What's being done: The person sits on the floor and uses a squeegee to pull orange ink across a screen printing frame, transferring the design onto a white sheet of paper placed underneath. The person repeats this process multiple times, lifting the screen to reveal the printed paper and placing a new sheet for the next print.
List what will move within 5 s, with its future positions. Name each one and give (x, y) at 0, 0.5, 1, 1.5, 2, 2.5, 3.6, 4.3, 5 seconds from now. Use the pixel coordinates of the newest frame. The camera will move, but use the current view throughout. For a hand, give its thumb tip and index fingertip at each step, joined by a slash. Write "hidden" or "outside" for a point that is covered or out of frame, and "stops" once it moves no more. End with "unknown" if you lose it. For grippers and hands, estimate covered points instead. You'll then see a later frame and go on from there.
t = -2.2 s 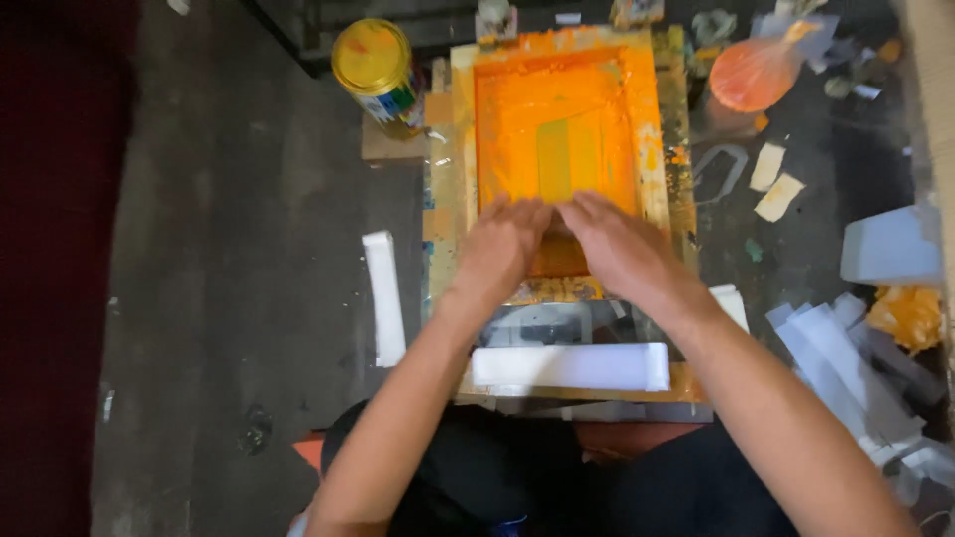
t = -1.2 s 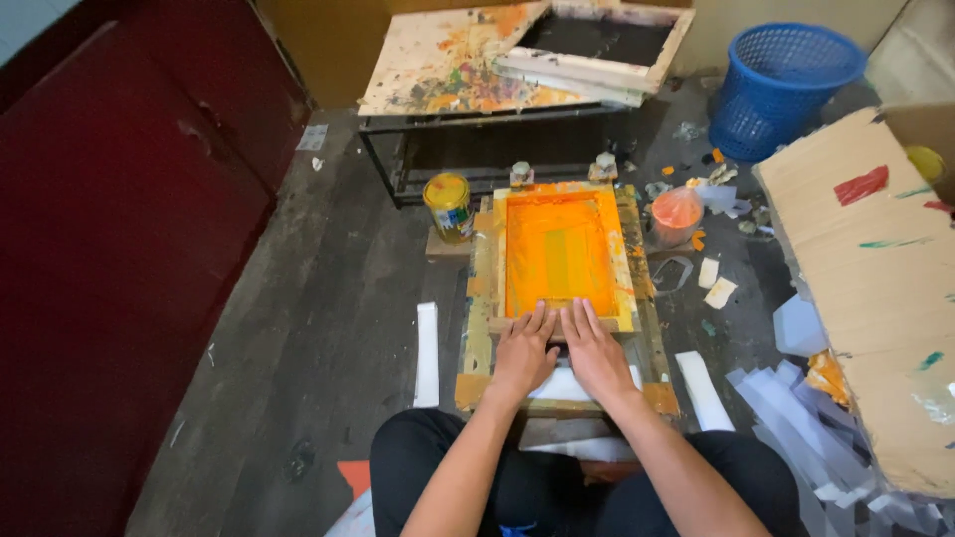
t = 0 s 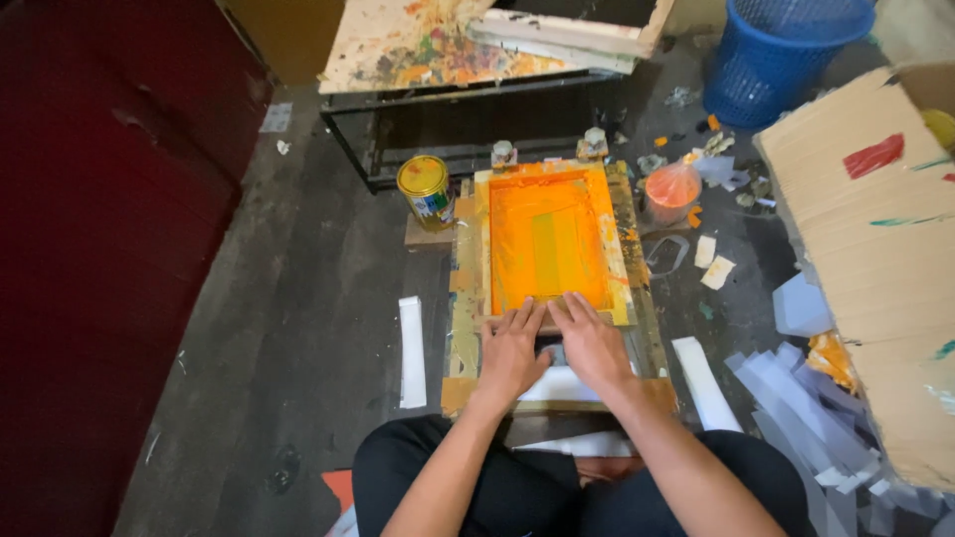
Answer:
wooden squeegee: (548, 310) (541, 251) (537, 220) (543, 282) (546, 312) (545, 307) (546, 305) (538, 224) (540, 270)
left hand: (547, 353)/(542, 307) (526, 263)/(536, 242) (521, 232)/(529, 211) (522, 285)/(532, 291) (531, 323)/(531, 318) (543, 343)/(541, 309) (536, 325)/(540, 302) (523, 227)/(531, 212) (528, 274)/(532, 276)
right hand: (575, 334)/(551, 307) (561, 260)/(538, 243) (557, 227)/(539, 208) (569, 288)/(546, 280) (570, 321)/(550, 303) (559, 346)/(548, 312) (566, 326)/(541, 302) (564, 237)/(539, 209) (570, 277)/(542, 266)

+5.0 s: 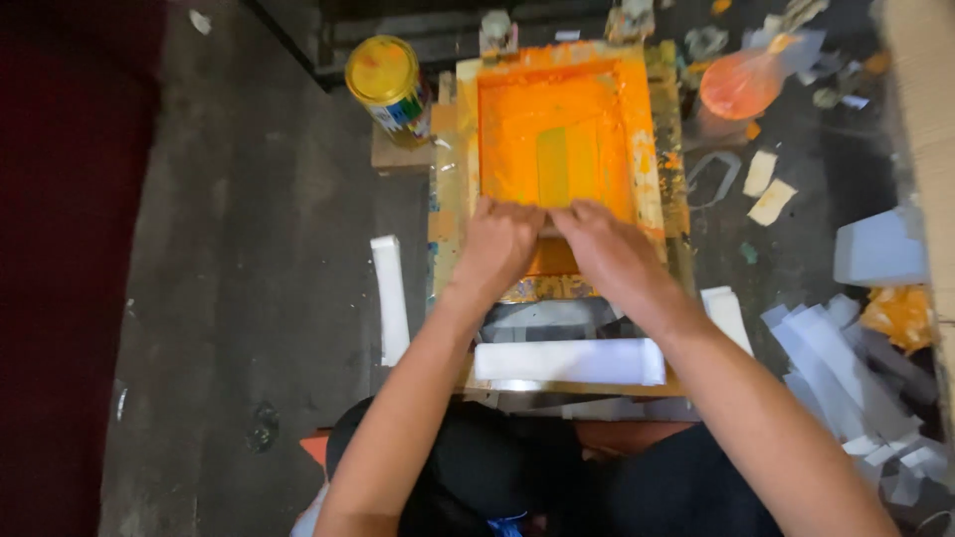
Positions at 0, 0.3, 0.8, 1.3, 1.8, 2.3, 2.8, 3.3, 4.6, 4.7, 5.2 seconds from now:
wooden squeegee: (549, 222) (550, 271) (554, 277) (553, 276) (553, 275) (554, 281) (541, 173) (543, 161) (552, 291) stops
wooden screen printing frame with orange ink: (557, 169) (557, 169) (559, 177) (558, 179) (560, 178) (560, 176) (552, 166) (552, 166) (563, 198) stops
left hand: (531, 226)/(537, 229) (535, 279)/(534, 281) (553, 326)/(547, 279) (549, 325)/(545, 279) (545, 319)/(545, 277) (545, 291)/(549, 269) (518, 182)/(531, 156) (521, 165)/(535, 146) (543, 338)/(544, 289) stops
right hand: (590, 236)/(552, 217) (583, 280)/(552, 272) (582, 327)/(559, 282) (580, 323)/(559, 280) (580, 318)/(557, 280) (576, 289)/(552, 279) (564, 181)/(538, 159) (566, 171)/(544, 153) (575, 345)/(557, 297) stops

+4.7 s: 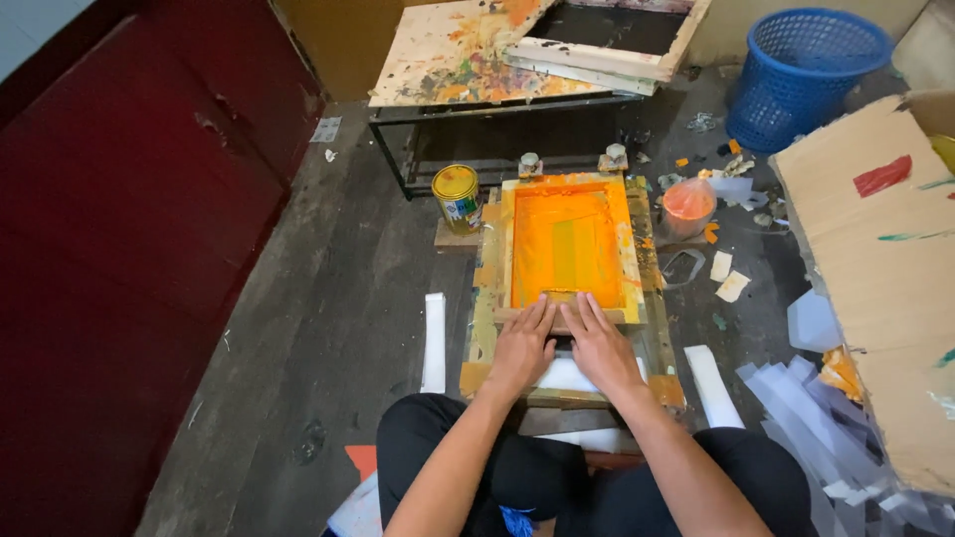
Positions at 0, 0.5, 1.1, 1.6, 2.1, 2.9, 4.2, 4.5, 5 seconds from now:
wooden squeegee: (560, 304) (559, 304) (557, 306) (562, 246) (558, 228) (561, 303) (562, 301) stops
left hand: (553, 342)/(554, 305) (551, 341)/(553, 304) (549, 325)/(552, 298) (548, 251)/(557, 234) (543, 235)/(550, 219) (542, 311)/(546, 309) (553, 346)/(554, 307) (553, 343)/(554, 306) (556, 303)/(562, 285)
right hand: (574, 343)/(563, 306) (571, 341)/(563, 307) (575, 326)/(560, 298) (572, 249)/(563, 235) (573, 228)/(561, 215) (580, 301)/(563, 296) (584, 330)/(565, 307) (581, 328)/(567, 304) (575, 298)/(566, 284)

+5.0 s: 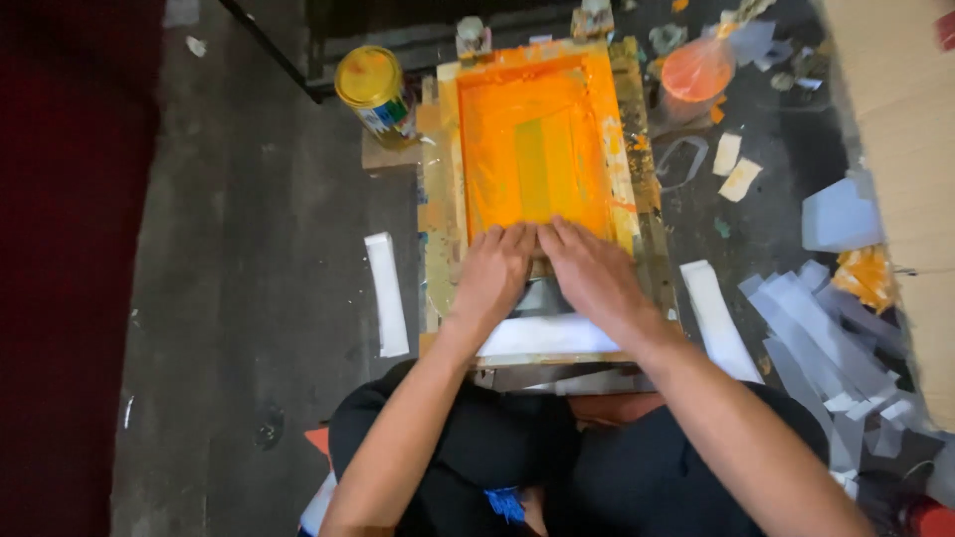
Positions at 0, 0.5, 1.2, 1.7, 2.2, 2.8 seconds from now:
wooden squeegee: (539, 245) (523, 131) (534, 227) (538, 263) stops
left hand: (529, 254)/(534, 229) (499, 143)/(514, 113) (511, 242)/(521, 235) (526, 281)/(531, 254) (533, 309)/(531, 260) (527, 313)/(529, 259)
right hand: (554, 253)/(540, 232) (538, 138)/(524, 114) (557, 228)/(538, 225) (561, 278)/(536, 253) (563, 310)/(539, 265) (558, 310)/(539, 261)

